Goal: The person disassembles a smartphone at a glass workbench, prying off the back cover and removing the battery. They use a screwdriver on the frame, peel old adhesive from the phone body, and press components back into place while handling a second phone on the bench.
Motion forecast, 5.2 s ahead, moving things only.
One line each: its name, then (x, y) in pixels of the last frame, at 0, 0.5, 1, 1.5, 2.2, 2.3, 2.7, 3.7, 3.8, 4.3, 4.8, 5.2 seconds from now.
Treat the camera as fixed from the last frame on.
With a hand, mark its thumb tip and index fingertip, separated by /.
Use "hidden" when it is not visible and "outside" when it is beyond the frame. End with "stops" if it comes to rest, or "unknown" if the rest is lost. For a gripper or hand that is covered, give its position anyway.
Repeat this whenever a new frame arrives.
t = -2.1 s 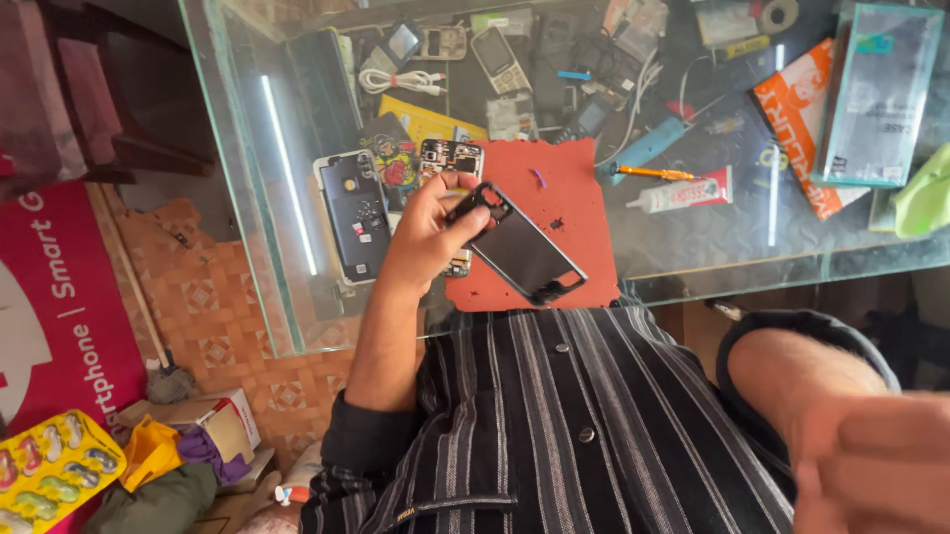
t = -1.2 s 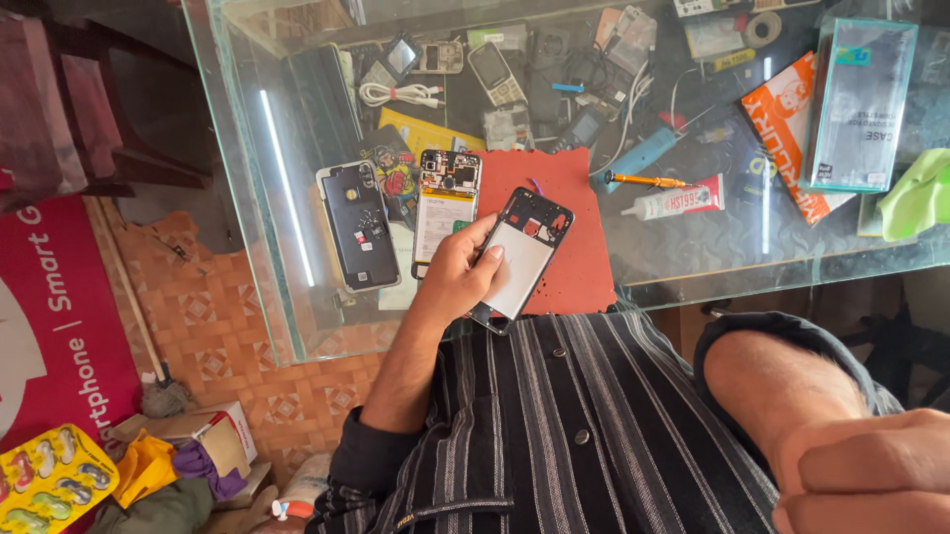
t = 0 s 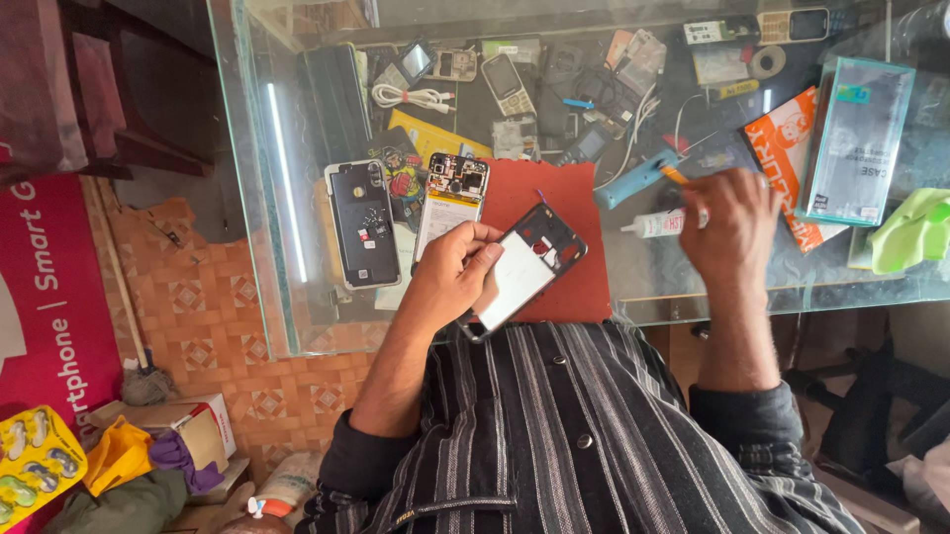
black phone mid-frame with grey panel: (520, 273) (494, 287) (514, 283) (551, 315) (559, 336) (554, 333) (554, 329) (555, 310) (555, 310) (519, 280) (543, 290) (550, 292)
orange precision screwdriver: (680, 179) (724, 172) (724, 172) (724, 172) (724, 172) (724, 172) (724, 172) (724, 172) (724, 172) (724, 172) (731, 183) (650, 252)
tiny purple side-button strip: (542, 196) (542, 196) (546, 201) hidden hidden hidden hidden hidden hidden hidden (548, 235) (548, 235)
left hand: (498, 247)/(498, 240) (465, 260)/(475, 256) (489, 255)/(498, 250) (520, 280)/(530, 274) (521, 300)/(536, 283) (520, 299)/(536, 281) (517, 292)/(532, 276) (523, 276)/(530, 267) (519, 276)/(528, 266) (492, 251)/(501, 244) (518, 258)/(524, 250) (529, 261)/(534, 250)
right hand: (690, 199)/(693, 191) (552, 211)/(559, 196) (557, 205)/(563, 192) (619, 224)/(621, 216) (670, 189)/(670, 180) (677, 191)/(677, 185) (669, 204)/(673, 197) (657, 217)/(658, 210) (650, 203)/(649, 196) (602, 236)/(595, 213) (715, 178)/(727, 174) (600, 262)/(607, 247)

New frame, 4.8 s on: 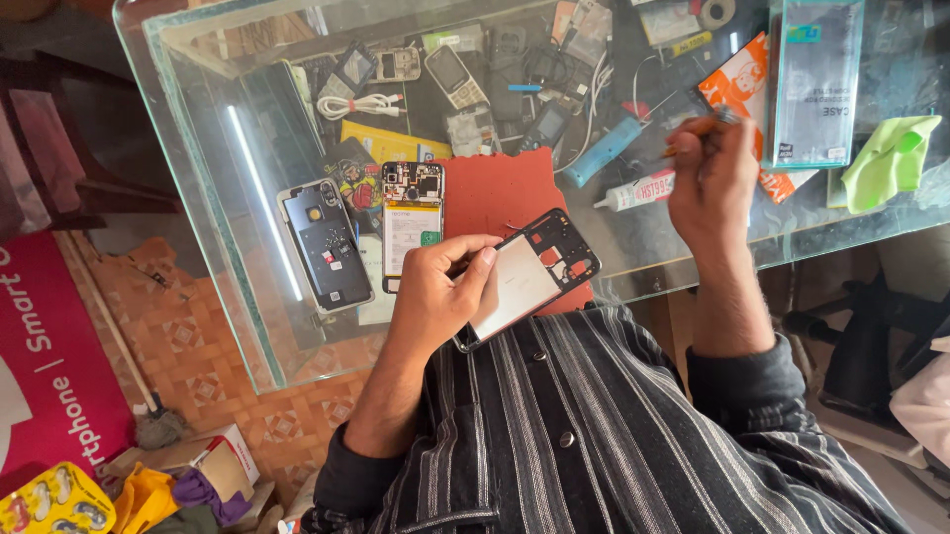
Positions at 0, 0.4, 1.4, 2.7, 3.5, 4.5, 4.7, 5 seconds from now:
black phone mid-frame with grey panel: (520, 280) (525, 283) (524, 280) (516, 258) (452, 242) (524, 304) (528, 305) (533, 305)
orange precision screwdriver: (678, 150) (589, 241) (596, 232) (627, 137) stops
tiny purple side-button strip: (511, 227) (511, 227) (511, 227) hidden (523, 227) (532, 241) (534, 245) (537, 250)
left hand: (490, 252)/(495, 243) (500, 254)/(504, 242) (499, 251)/(506, 241) (488, 236)/(493, 223) (416, 228)/(417, 214) (502, 272)/(513, 254) (504, 272)/(515, 255) (506, 275)/(521, 258)
right hand: (677, 140)/(687, 134) (569, 245)/(574, 229) (573, 235)/(577, 223) (529, 275)/(512, 223) (548, 235)/(545, 218) (537, 262)/(531, 244) stops

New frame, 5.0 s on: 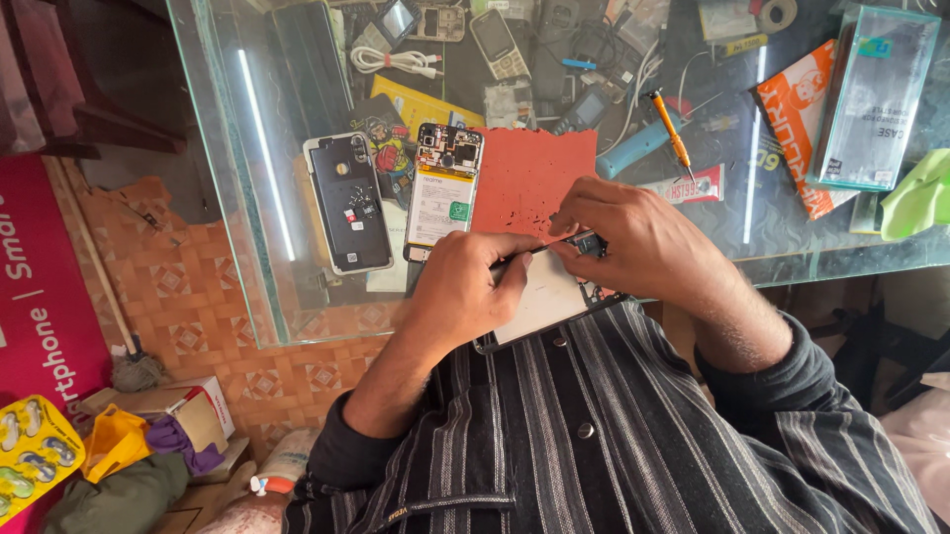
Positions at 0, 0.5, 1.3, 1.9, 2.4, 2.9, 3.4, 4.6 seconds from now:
tiny purple side-button strip: (561, 239) (546, 257) hidden hidden hidden hidden hidden hidden
left hand: (524, 261)/(541, 245) (537, 264)/(522, 265) (542, 266)/(524, 268) (537, 263)/(520, 267) (545, 263)/(528, 262) (544, 265)/(530, 265) (545, 267)/(530, 261) (530, 256)/(530, 247)
right hand: (561, 255)/(561, 230) (570, 273)/(561, 253) (561, 268)/(566, 251) (577, 256)/(573, 237) (567, 266)/(575, 247) (566, 267)/(575, 248) (567, 267)/(573, 248) (564, 261)/(567, 244)

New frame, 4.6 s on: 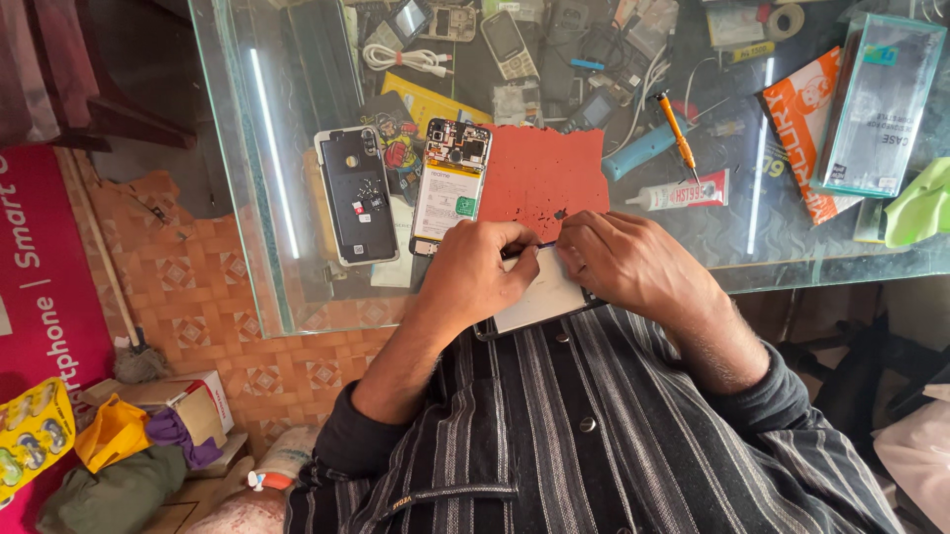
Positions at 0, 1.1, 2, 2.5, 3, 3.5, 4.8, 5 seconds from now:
right hand: (568, 260)/(571, 243) (579, 244)/(580, 227) (565, 244)/(565, 230) (566, 245)/(566, 220) (560, 247)/(567, 232) (574, 252)/(575, 231) (571, 264)/(581, 250) (575, 262)/(573, 237)

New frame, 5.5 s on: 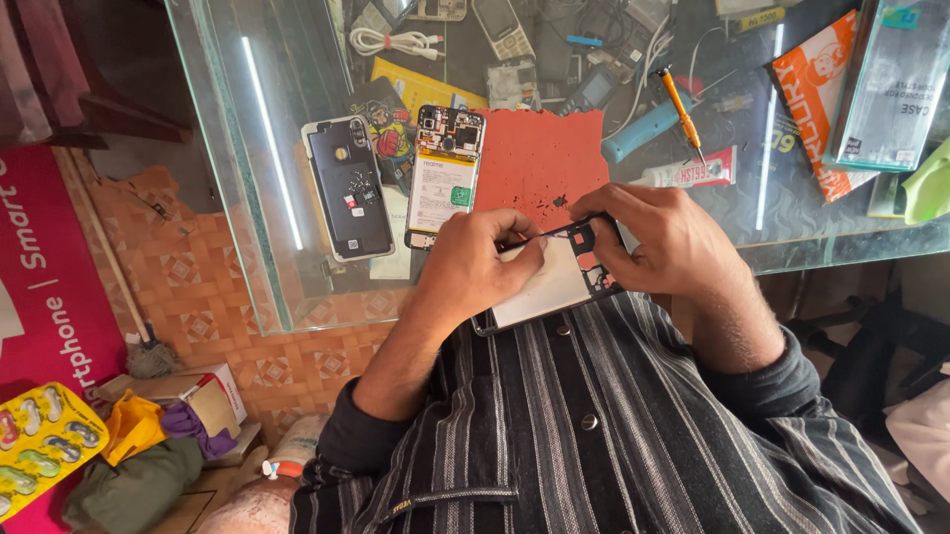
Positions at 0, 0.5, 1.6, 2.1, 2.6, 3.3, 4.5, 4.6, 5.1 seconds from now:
left hand: (541, 249)/(533, 240) (538, 237)/(529, 237) (534, 234)/(539, 216) (560, 232)/(554, 220) (569, 225)/(560, 214) (563, 228)/(556, 220) (532, 243)/(534, 194) (533, 244)/(535, 194) (550, 238)/(539, 193)
right hand: (596, 230)/(580, 210) (578, 250)/(574, 224) (622, 211)/(613, 188) (615, 204)/(600, 192) (595, 215)/(594, 199) (580, 226)/(583, 209) (579, 238)/(577, 227) stops

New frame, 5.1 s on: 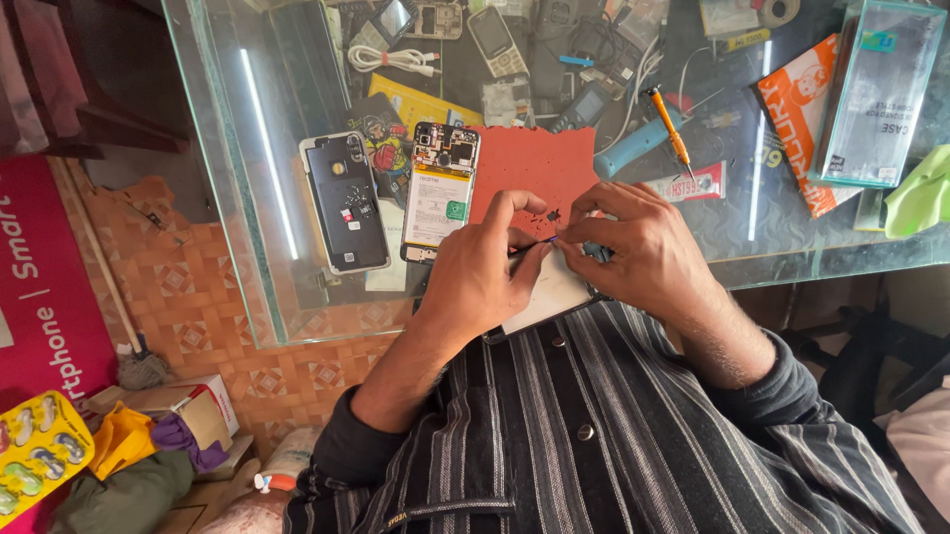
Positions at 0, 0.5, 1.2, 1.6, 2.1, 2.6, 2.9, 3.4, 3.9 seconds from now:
left hand: (544, 249)/(533, 205) (552, 254)/(538, 211) (549, 257)/(536, 212) (550, 255)/(539, 222) (546, 253)/(538, 229) (550, 256)/(542, 229) (548, 254)/(537, 223) (549, 257)/(539, 230) (547, 258)/(540, 233)

